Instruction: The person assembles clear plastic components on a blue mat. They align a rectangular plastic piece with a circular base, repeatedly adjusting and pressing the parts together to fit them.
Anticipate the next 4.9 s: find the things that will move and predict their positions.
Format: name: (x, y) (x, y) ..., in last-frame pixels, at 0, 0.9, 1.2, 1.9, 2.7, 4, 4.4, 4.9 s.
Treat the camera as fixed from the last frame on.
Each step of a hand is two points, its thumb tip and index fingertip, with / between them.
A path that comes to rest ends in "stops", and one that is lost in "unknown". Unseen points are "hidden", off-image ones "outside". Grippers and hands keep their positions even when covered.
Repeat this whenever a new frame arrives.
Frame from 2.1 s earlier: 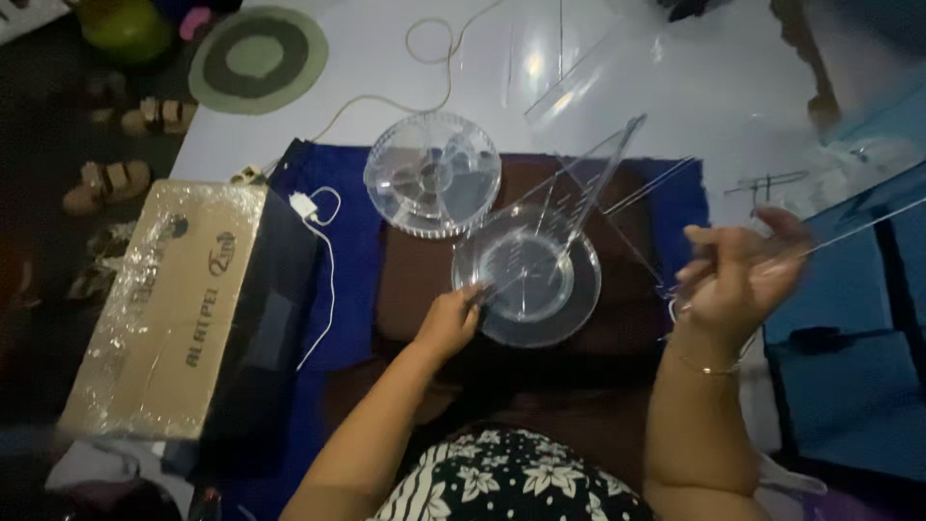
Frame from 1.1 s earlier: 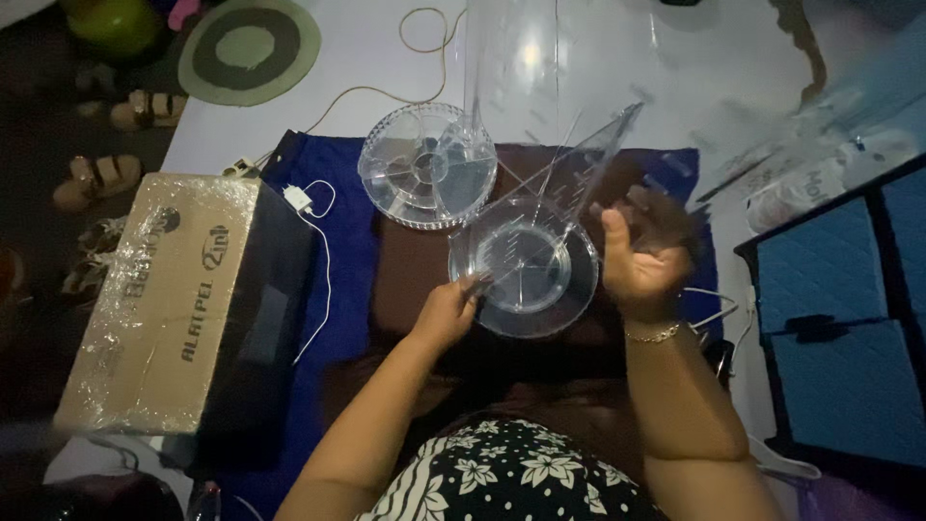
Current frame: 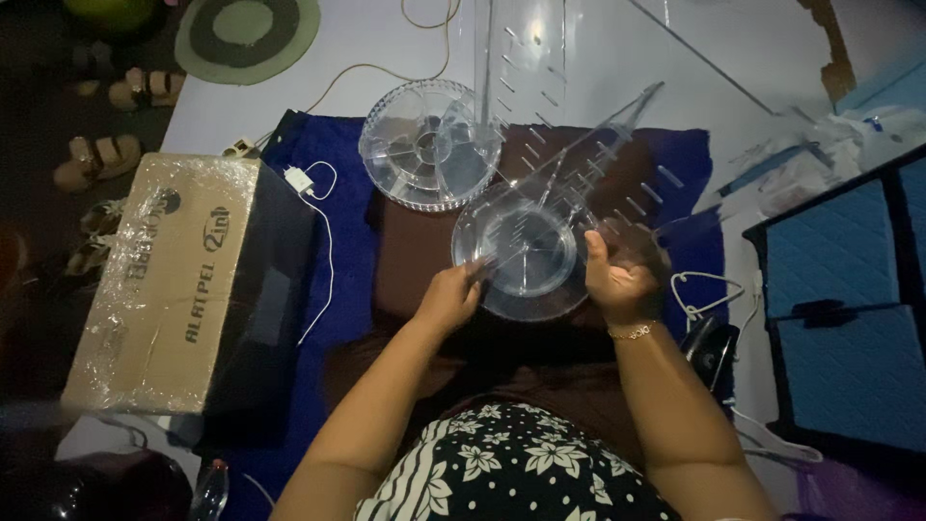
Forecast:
clear round plastic base: (527, 250) (527, 250) (527, 250) (527, 250) (532, 250) (525, 244) (534, 241) (540, 230)
clear slotted divider panel: (564, 200) (564, 198) (564, 195) (560, 193) (566, 197) (564, 196) (568, 191) (574, 181)
clear slotted divider panel: (608, 137) (579, 163) (568, 176) (557, 189) (563, 194) (562, 192) (566, 188) (573, 178)
left hand: (477, 285)/(491, 252) (477, 283)/(489, 253) (477, 282)/(492, 252) (477, 279)/(492, 253) (483, 280)/(499, 252) (482, 270)/(476, 255) (500, 304)/(489, 257) (504, 297)/(490, 247)
right hand: (591, 231)/(608, 226) (573, 245)/(572, 240) (566, 251)/(569, 249) (560, 261)/(566, 262) (565, 269)/(569, 266) (566, 294)/(578, 297) (582, 294)/(590, 286) (583, 281)/(590, 277)

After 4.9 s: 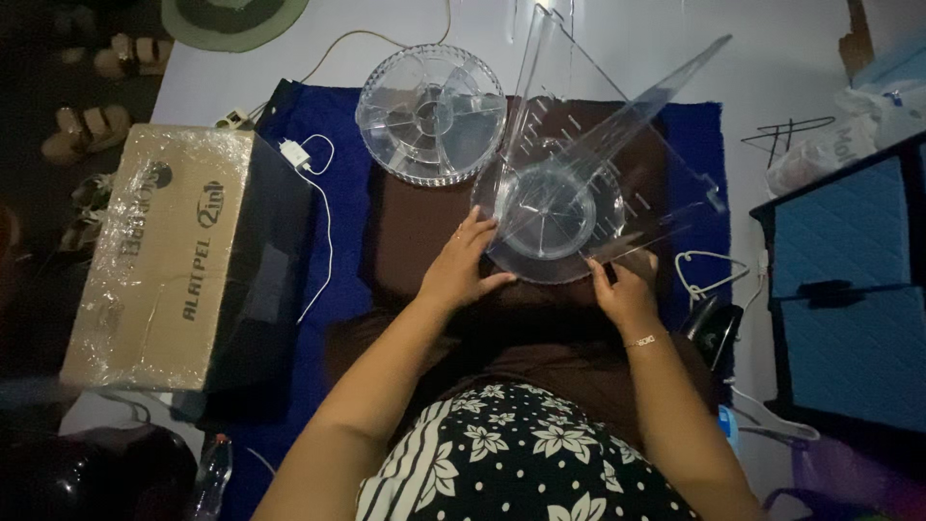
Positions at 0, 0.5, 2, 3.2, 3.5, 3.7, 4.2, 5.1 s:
left hand: (510, 279)/(496, 228) (493, 253)/(493, 240) (485, 264)/(495, 235) (513, 266)/(480, 202) (506, 256)/(489, 206) (501, 254)/(500, 217) (509, 268)/(507, 248) (489, 243)/(485, 210)
right hand: (590, 263)/(597, 259) (595, 263)/(600, 259) (597, 266)/(600, 254) (561, 304)/(554, 282) (571, 294)/(570, 277) (582, 274)/(586, 271) (606, 250)/(622, 231) (588, 265)/(590, 258)

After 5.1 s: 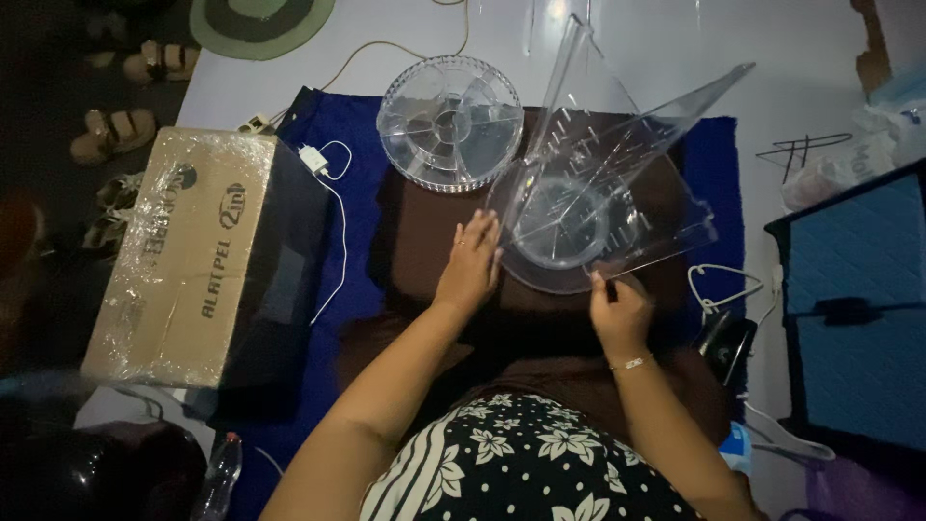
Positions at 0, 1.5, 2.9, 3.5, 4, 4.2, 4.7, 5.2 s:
left hand: (499, 252)/(497, 220) (507, 261)/(510, 247) (505, 254)/(506, 239) (501, 251)/(501, 236) (502, 252)/(478, 206) (497, 255)/(481, 206) (522, 276)/(520, 237) (506, 259)/(500, 221)
right hand: (597, 277)/(600, 269) (604, 271)/(608, 265) (600, 277)/(605, 271) (596, 278)/(600, 270) (559, 293)/(567, 281) (574, 285)/(589, 269) (618, 266)/(628, 255) (600, 281)/(606, 277)

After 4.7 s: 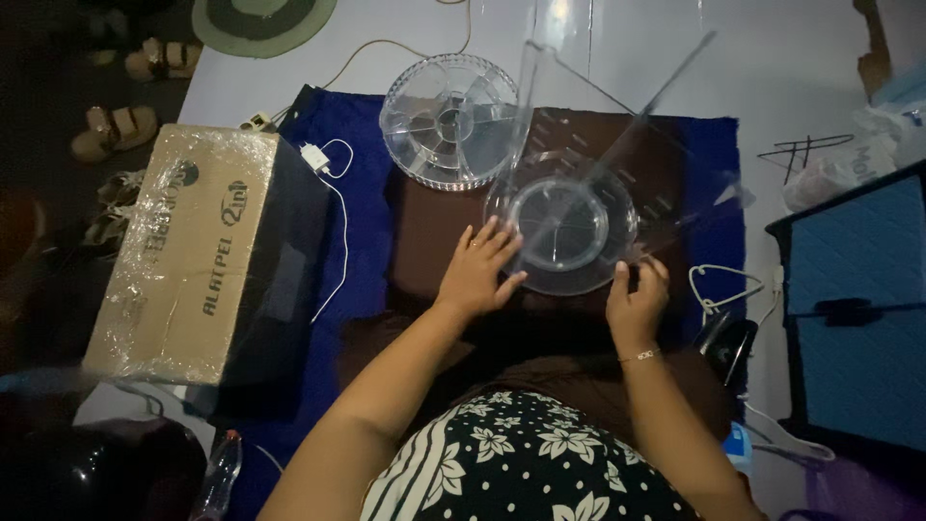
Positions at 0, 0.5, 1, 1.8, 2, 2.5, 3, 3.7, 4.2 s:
left hand: (521, 275)/(520, 237) (506, 258)/(500, 221) (505, 256)/(468, 203) (506, 267)/(480, 209) (522, 280)/(495, 215) (509, 268)/(497, 258) (502, 264)/(493, 258) (514, 272)/(501, 241) (495, 247)/(491, 199)
right hand: (617, 266)/(627, 255) (599, 281)/(605, 276) (613, 264)/(635, 249) (600, 255)/(614, 245) (597, 254)/(616, 239) (595, 262)/(608, 247) (581, 266)/(603, 249) (620, 173)/(608, 97) (628, 170)/(629, 95)

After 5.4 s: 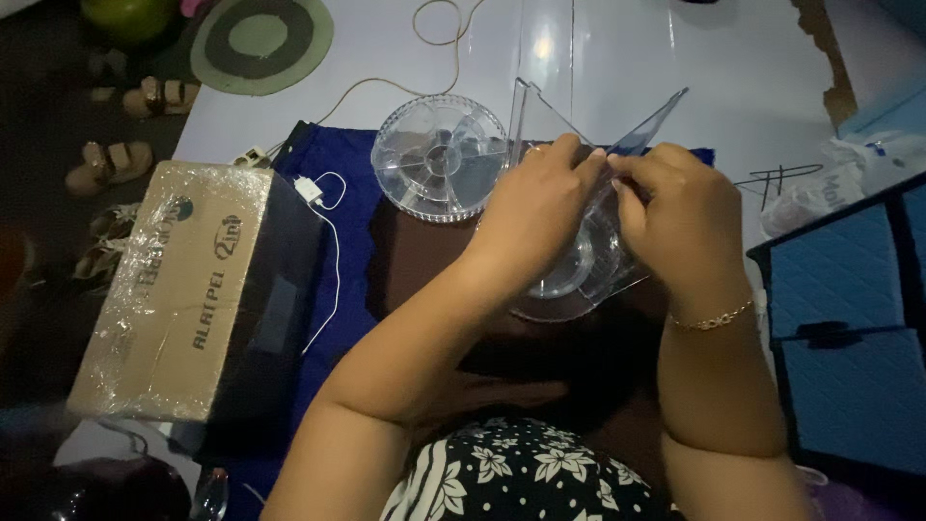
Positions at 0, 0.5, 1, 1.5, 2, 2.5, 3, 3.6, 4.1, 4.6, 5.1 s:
left hand: (583, 181)/(599, 150) (590, 190)/(597, 121) (593, 188)/(588, 128) (571, 210)/(572, 139) (559, 245)/(559, 167) (503, 288)/(505, 258) (500, 292)/(505, 268) (533, 351)/(541, 314) (522, 323)/(518, 295) (497, 290)/(496, 275) (452, 255)/(451, 233)
right hand: (617, 182)/(616, 158) (629, 179)/(627, 132) (626, 184)/(620, 135) (646, 210)/(643, 152) (645, 232)/(651, 171) (603, 288)/(619, 265) (601, 296)/(608, 298) (634, 264)/(640, 250) (616, 277)/(626, 263) (590, 295)/(595, 289) (588, 304)/(594, 296)

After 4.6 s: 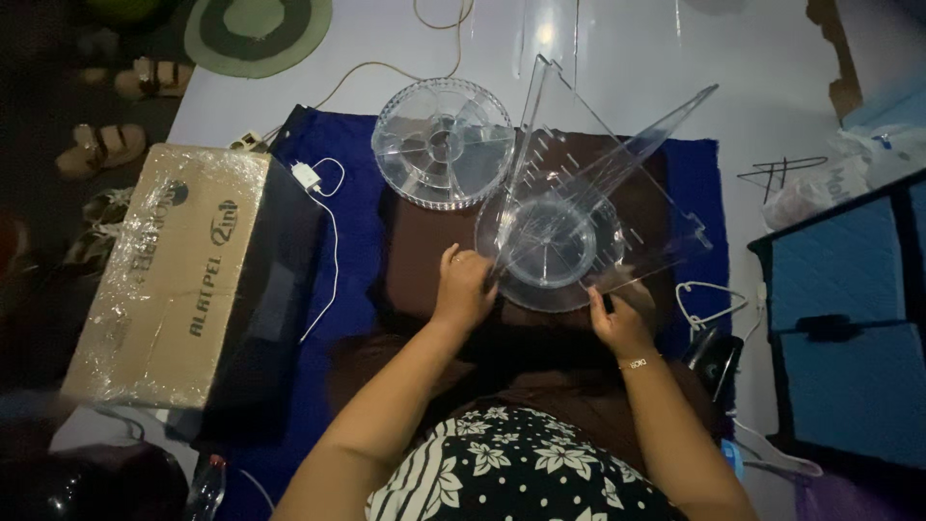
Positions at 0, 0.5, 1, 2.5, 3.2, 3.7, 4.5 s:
clear quarter-circle plastic shelf: hidden hidden (436, 180) (427, 236) (494, 328) (546, 319) (557, 267)
left hand: (495, 282)/(494, 267) (450, 246)/(448, 224) (448, 194)/(429, 180) (391, 249)/(390, 244) (447, 329)/(447, 325) (504, 323)/(503, 314) (504, 274)/(523, 246)
right hand: (589, 287)/(594, 281) (586, 296)/(593, 288) (613, 311)/(634, 279) (580, 331)/(599, 299) (570, 317)/(567, 301) (563, 327)/(570, 314) (580, 287)/(588, 273)

